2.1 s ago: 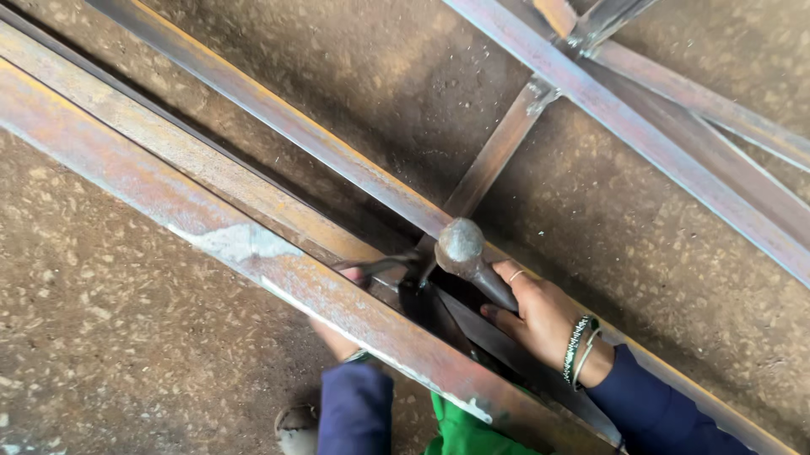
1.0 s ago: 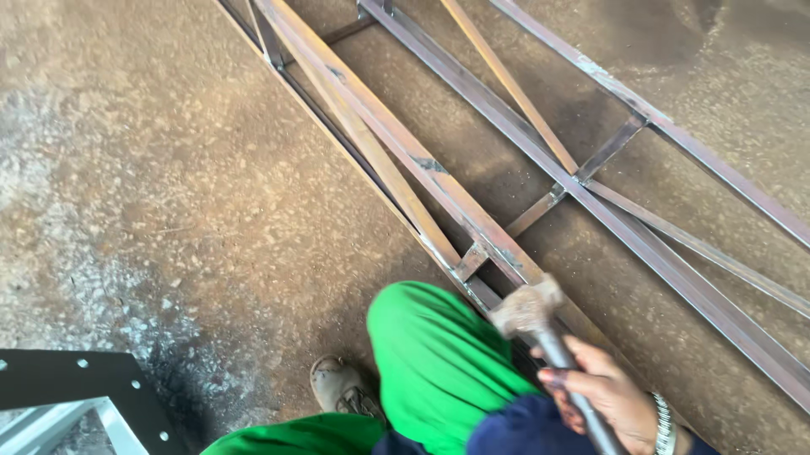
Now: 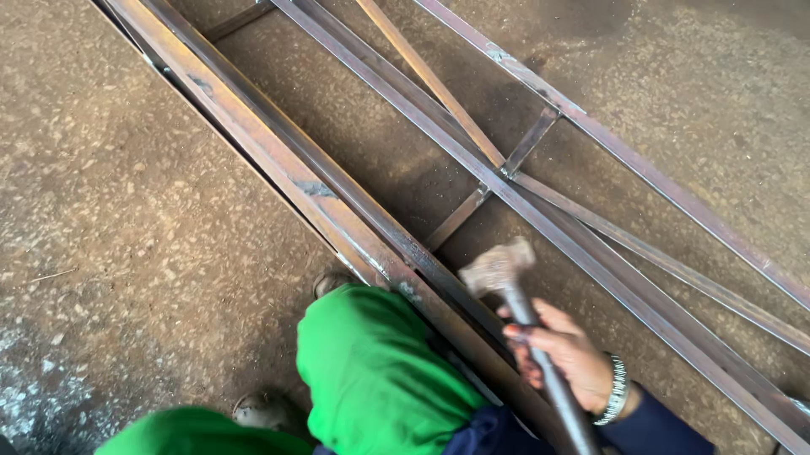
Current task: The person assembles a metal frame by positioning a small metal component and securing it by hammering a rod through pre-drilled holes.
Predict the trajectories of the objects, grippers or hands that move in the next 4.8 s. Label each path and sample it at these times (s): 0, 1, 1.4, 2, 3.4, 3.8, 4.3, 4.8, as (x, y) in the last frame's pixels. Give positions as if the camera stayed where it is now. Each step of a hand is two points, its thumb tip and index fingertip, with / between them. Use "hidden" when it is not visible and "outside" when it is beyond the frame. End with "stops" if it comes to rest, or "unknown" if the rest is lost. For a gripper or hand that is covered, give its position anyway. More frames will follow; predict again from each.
metal-handled hammer: (521, 310) (523, 324) (499, 276) (508, 241) stops
small steel chisel rod: hidden hidden (209, 219) (441, 238) (434, 269) (429, 272) (428, 270) (429, 261)
left hand: (214, 385)/(242, 371) (61, 299)/(83, 289) (170, 185)/(183, 183) (427, 199)/(444, 194) unknown
right hand: (520, 331)/(502, 313) (516, 325)/(503, 318) (507, 309)/(513, 283) (454, 263)/(443, 247) (454, 276)/(441, 270) (441, 269)/(438, 270) (446, 270)/(440, 268) (438, 259)/(434, 258)

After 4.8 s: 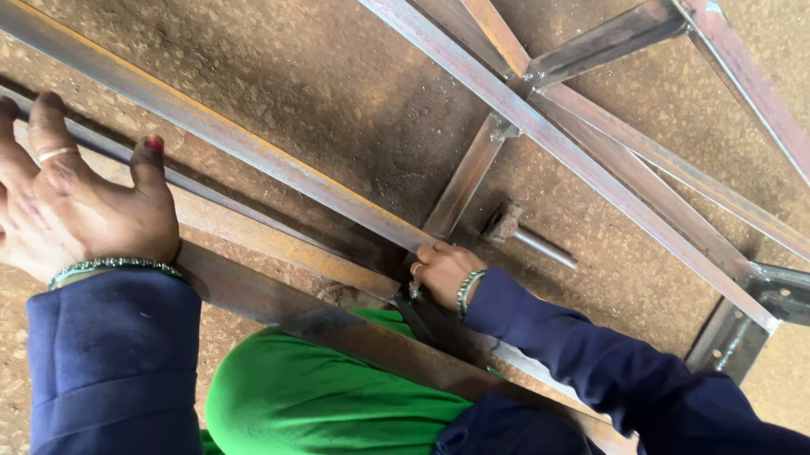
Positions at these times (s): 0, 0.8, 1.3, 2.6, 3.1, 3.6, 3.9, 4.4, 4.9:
small steel chisel rod: (416, 281) (413, 285) (423, 277) (416, 292) (421, 288) (427, 280) (429, 280) (410, 281) (403, 293)
left hand: (142, 170)/(48, 119) (158, 159)/(43, 116) (155, 151)/(30, 112) (136, 152)/(26, 119) unknown
right hand: (430, 279)/(423, 273) (439, 293)/(432, 282) (451, 283)/(448, 270) (439, 298)/(435, 288) (440, 293)/(436, 282) (439, 272)/(435, 267) (447, 275)/(440, 270) (429, 281)/(413, 281) (402, 283)/(402, 282)

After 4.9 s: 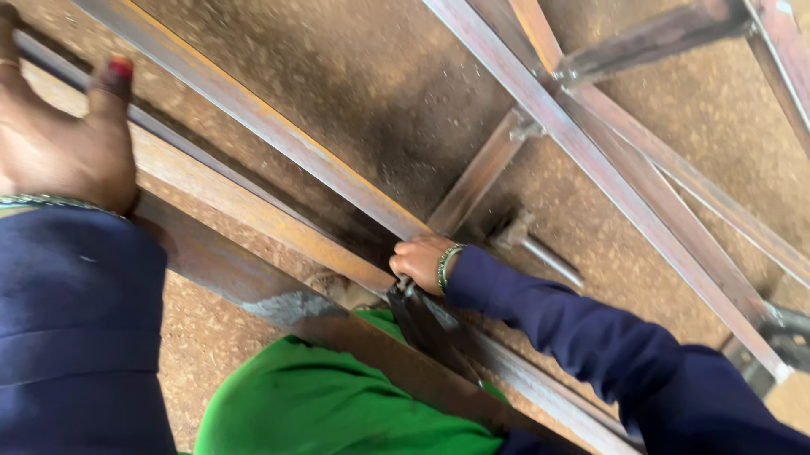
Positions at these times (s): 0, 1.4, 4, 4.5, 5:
small steel chisel rod: (404, 282) (436, 266) hidden hidden hidden
left hand: (115, 94)/(19, 32) (104, 50)/(49, 78) unknown
right hand: (405, 271)/(404, 270) (453, 273)/(446, 267) (386, 245)/(385, 242) (400, 238)/(403, 233) (422, 245)/(420, 237)

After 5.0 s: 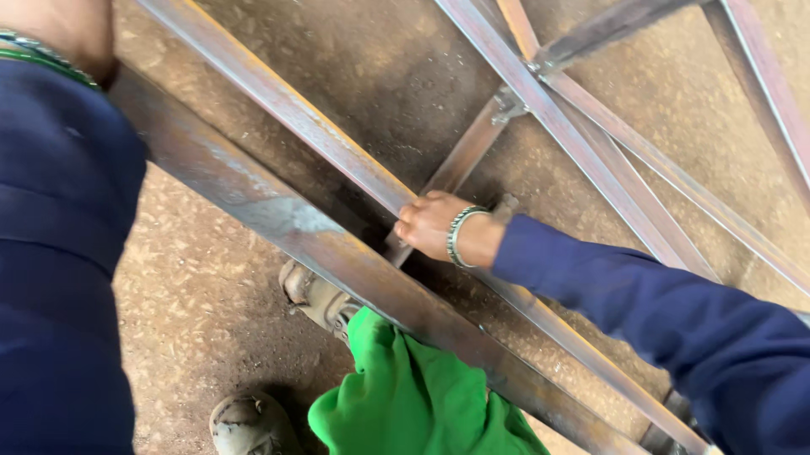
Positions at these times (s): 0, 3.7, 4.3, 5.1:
small steel chisel rod: hidden (428, 273) (421, 250) hidden
right hand: (416, 234)/(413, 227) (442, 284)/(439, 272) (435, 255)/(428, 249) (317, 192)/(326, 188)

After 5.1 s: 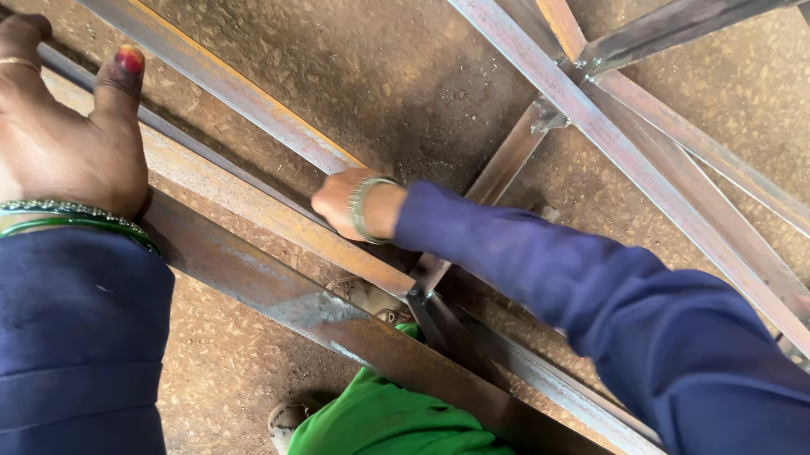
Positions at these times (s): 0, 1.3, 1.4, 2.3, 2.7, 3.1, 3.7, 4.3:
small steel chisel rod: hidden (308, 209) (305, 209) (323, 221) (317, 215) (321, 221) (291, 174) (304, 218)
left hand: (121, 100)/(50, 53) (118, 105)/(56, 59) (117, 104)/(55, 59) (130, 102)/(66, 69) (124, 106)/(57, 57) (125, 102)/(58, 55) (123, 97)/(55, 49) (123, 104)/(56, 56)
right hand: (342, 223)/(350, 217) (323, 213)/(302, 200) (319, 223)/(298, 206) (341, 234)/(319, 220) (332, 218)/(309, 204) (339, 225)/(321, 220) (301, 183)/(284, 165) (305, 239)/(305, 217)

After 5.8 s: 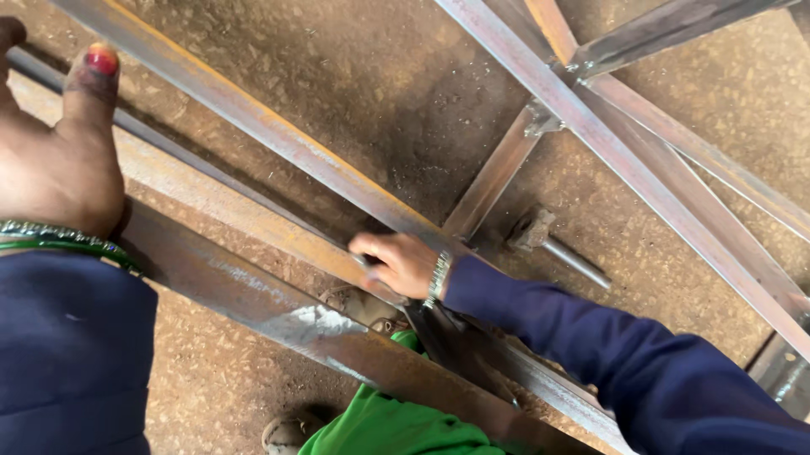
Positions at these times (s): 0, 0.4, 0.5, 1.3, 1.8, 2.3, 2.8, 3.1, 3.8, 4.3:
metal-handled hammer: (554, 246) (554, 246) (554, 246) (554, 246) (554, 246) (554, 246) (554, 246) (554, 246) (554, 246) (527, 241)
small steel chisel rod: (367, 263) (446, 289) (449, 287) (440, 276) (435, 298) (433, 301) (440, 293) (436, 289) (444, 286) (386, 280)
left hand: (90, 106)/(21, 55) (101, 73)/(45, 82) (101, 69)/(68, 111) (86, 68)/(97, 50) (76, 70)/(84, 65) unknown
right hand: (358, 276)/(349, 248) (443, 299)/(450, 275) (464, 292)/(467, 276) (456, 286)/(451, 277) (459, 306)/(446, 297) (453, 306)/(447, 294) (460, 296)/(449, 287) (456, 299)/(447, 283) (440, 301)/(441, 290) (545, 260)/(551, 243)

